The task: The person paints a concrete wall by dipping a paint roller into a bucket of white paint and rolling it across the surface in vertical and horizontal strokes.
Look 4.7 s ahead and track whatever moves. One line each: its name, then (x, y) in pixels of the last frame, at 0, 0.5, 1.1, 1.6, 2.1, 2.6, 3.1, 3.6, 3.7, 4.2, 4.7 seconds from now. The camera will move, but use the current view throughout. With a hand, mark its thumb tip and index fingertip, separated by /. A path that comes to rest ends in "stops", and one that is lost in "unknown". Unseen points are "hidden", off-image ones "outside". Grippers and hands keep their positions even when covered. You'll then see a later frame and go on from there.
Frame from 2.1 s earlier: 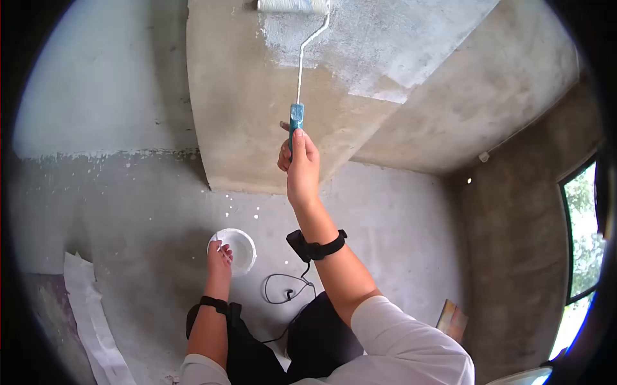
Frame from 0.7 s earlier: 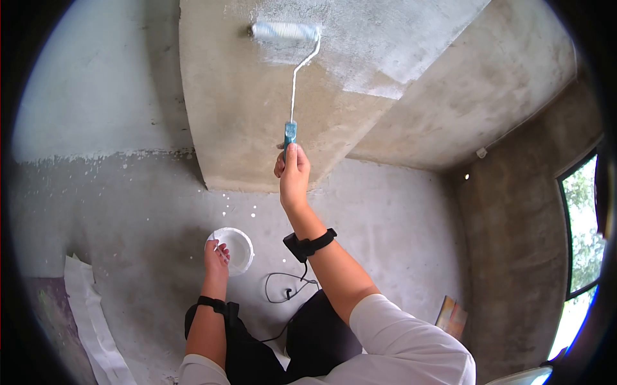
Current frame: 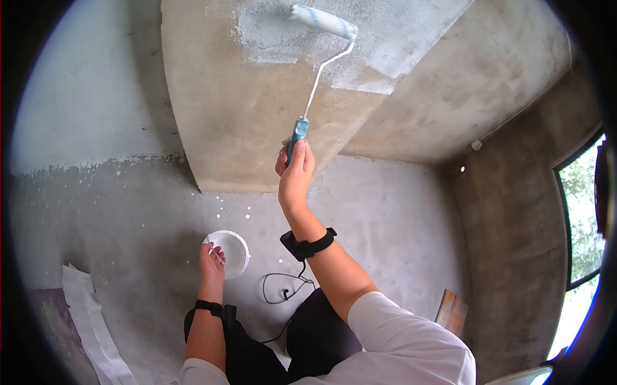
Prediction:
paint roller with blue handle: (318, 75) (339, 85) (302, 106) (371, 78) (302, 106) (375, 84) (308, 105) (368, 93) (352, 98) (336, 101) (363, 100)
right hand: (298, 140)/(285, 147) (306, 138)/(288, 141) (267, 160)/(248, 170) (341, 123)/(316, 128) (266, 158)/(244, 168) (344, 126)/(321, 131) (271, 152)/(248, 163) (336, 131)/(314, 136) (318, 138)/(294, 144) (303, 143)/(278, 152) (333, 131)/(311, 136)

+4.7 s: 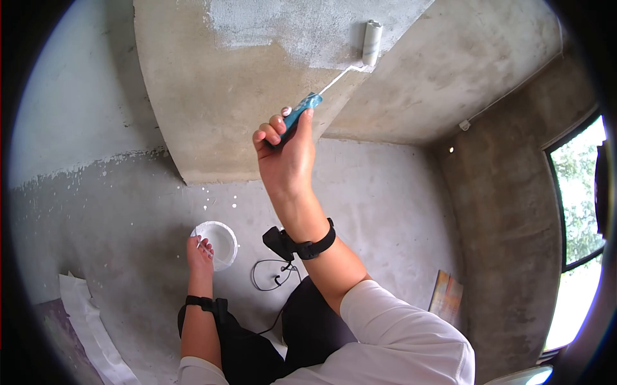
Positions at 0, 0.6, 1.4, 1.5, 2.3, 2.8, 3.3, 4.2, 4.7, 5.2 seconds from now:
paint roller with blue handle: (341, 75) (330, 76) (298, 85) (308, 85) (289, 23) (279, 39) (273, 63) (256, 56) (254, 66) outside
right hand: (311, 110)/(287, 115) (299, 112)/(272, 115) (270, 130)/(242, 144) (277, 128)/(249, 140) (276, 77)/(258, 95) (265, 102)/(255, 118) (270, 126)/(262, 141) (261, 117)/(261, 128) (280, 122)/(285, 132) (250, 24)/(274, 46)

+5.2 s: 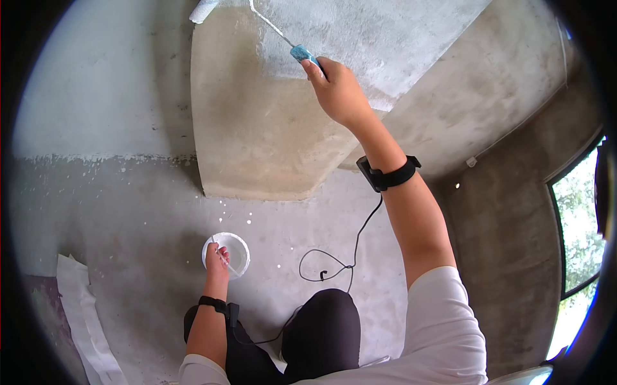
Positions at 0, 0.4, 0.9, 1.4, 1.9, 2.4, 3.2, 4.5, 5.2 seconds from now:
paint roller with blue handle: (270, 25) (308, 65) (346, 96) (480, 95) (546, 79) (545, 150) (402, 146) (385, 119) (354, 112)
white paint bucket: (227, 256) (227, 256) (233, 249) (302, 181) hidden hidden (220, 154) (203, 192) (202, 202)
left hand: (215, 243)/(218, 244) (215, 244)/(219, 246) (216, 237)/(223, 242) (227, 121)/(239, 163) unknown
right hand: (304, 62)/(319, 83) (339, 112)/(348, 124) (393, 145)/(396, 153) (532, 153)/(529, 157) (594, 168)/(589, 181) unknown

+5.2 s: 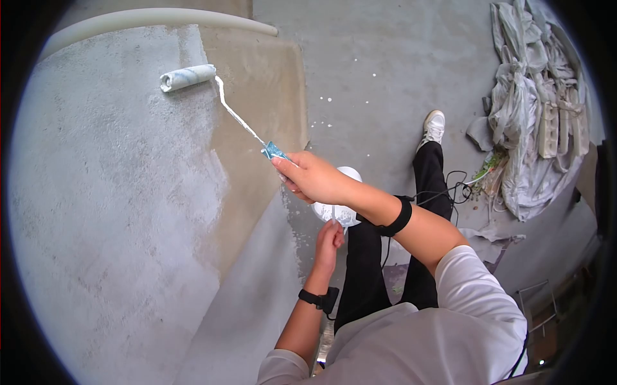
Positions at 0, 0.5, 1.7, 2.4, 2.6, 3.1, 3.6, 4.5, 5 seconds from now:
paint roller with blue handle: (228, 110) (229, 103) (233, 106) (206, 58) (207, 67) (216, 97) (208, 58) (227, 71) (209, 63)
white paint bucket: (336, 200) (338, 205) (341, 206) (342, 202) (342, 203) (339, 204) (342, 205) (349, 209) (351, 208)
right hand: (275, 160)/(294, 180) (275, 151)/(294, 171) (288, 157)/(302, 177) (244, 96)/(259, 126) (245, 109)/(260, 136) (265, 141)/(280, 164) (247, 101)/(260, 129) (270, 122)/(283, 148) (249, 106)/(267, 130)

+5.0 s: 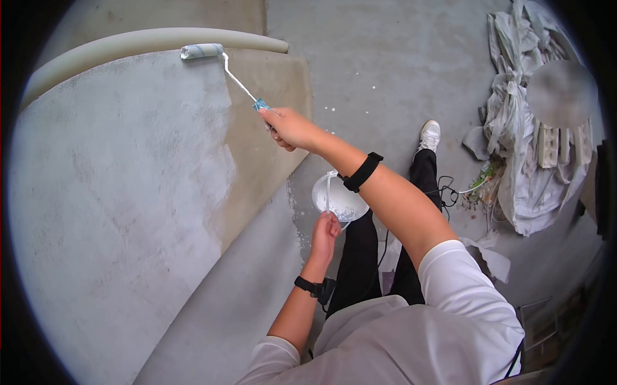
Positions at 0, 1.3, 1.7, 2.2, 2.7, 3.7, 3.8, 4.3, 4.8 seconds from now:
paint roller with blue handle: (233, 78) (226, 78) (235, 126) (244, 86) (232, 79) (188, 108) (196, 97) (214, 77) (198, 106)
white paint bucket: (340, 196) (344, 197) (345, 199) (344, 202) (335, 208) (345, 200) (345, 202) (338, 207) (342, 203)
left hand: (328, 214)/(333, 222) (336, 213)/(340, 222) (335, 214)/(340, 220) (334, 217)/(338, 225) (325, 220)/(331, 229) (342, 214)/(345, 222) (341, 214)/(345, 223) (333, 221)/(337, 230) (335, 216)/(339, 226)
right hand: (261, 111)/(273, 128) (257, 110)/(272, 130) (267, 161)/(281, 177) (271, 121)/(284, 143) (252, 93)/(257, 116) (228, 117)/(244, 145) (235, 108)/(251, 139) (234, 90)/(239, 114) (233, 129)/(258, 159)

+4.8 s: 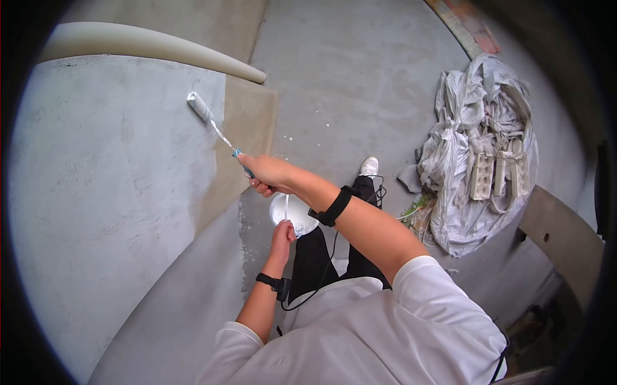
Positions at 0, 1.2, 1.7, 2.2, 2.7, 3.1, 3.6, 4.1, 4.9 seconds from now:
paint roller with blue handle: (221, 135) (217, 135) (233, 127) (227, 118) (217, 155) (223, 142) (202, 112) (199, 156) (185, 121)
white paint bucket: (294, 213) (288, 221) (292, 219) (283, 227) (275, 235) (279, 233) (275, 235) stops
left hand: (288, 222)/(291, 228) (281, 229)/(285, 236) (282, 229)/(287, 236) (272, 237)/(275, 242) (265, 242)/(269, 248) (266, 243)/(270, 249) (264, 244)/(267, 250) (267, 242)/(271, 248) (261, 244)/(265, 251)
right hand: (240, 155)/(253, 176) (232, 158)/(241, 180) (250, 148)/(259, 171) (239, 135)/(247, 155) (236, 182)/(246, 203) (247, 170)/(260, 189) (219, 141)/(228, 163) (223, 191)/(238, 206) (209, 158)/(224, 175)

